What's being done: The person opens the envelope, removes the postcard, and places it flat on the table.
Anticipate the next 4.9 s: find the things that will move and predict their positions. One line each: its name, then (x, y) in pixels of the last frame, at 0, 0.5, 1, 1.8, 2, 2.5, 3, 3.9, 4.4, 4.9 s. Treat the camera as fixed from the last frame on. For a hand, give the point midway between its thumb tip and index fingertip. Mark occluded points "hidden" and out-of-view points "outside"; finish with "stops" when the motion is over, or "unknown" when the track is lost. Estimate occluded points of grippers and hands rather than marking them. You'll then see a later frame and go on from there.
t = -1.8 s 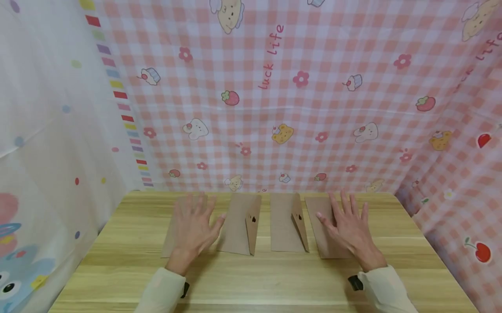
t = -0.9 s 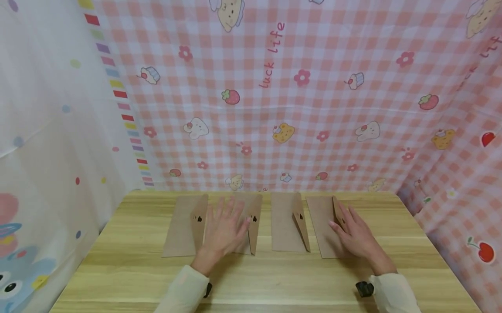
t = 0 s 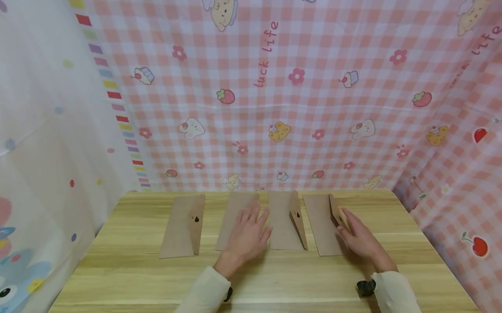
left hand: (268, 215) (284, 222) (300, 233) (323, 245) (327, 247) (329, 252) stops
right hand: (335, 215) (335, 217) (335, 218) (334, 219) (335, 219) (335, 220) (335, 219) (341, 214) (345, 218) (350, 219)

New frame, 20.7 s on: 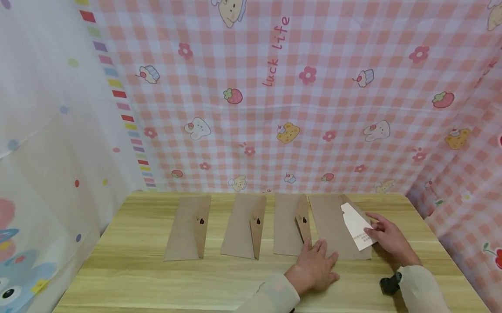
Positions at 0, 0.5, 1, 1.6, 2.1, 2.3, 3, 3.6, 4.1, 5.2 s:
white postcard with red text: (356, 227) (358, 228) (359, 229) (361, 230) (362, 230) (363, 231) (365, 231) (367, 231) (368, 232) (378, 230)
right hand: (359, 218) (360, 219) (361, 220) (364, 223) (365, 224) (366, 224) (369, 224) (370, 225) (372, 226) (383, 226)

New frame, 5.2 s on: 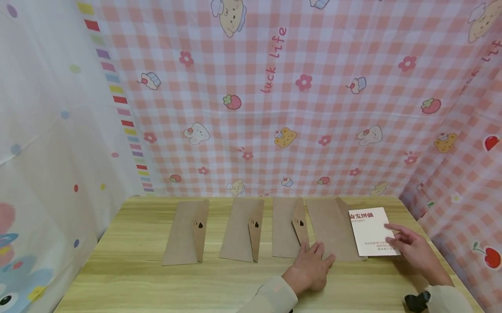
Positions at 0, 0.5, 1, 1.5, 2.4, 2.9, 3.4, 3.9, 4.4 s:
white postcard with red text: (373, 231) (374, 234) (376, 238) (376, 241) (376, 256) (377, 264) (376, 271) (377, 279) (374, 283)
right hand: (378, 227) (379, 229) (382, 234) (382, 236) (381, 250) (382, 257) (380, 264) (379, 268) (376, 268)

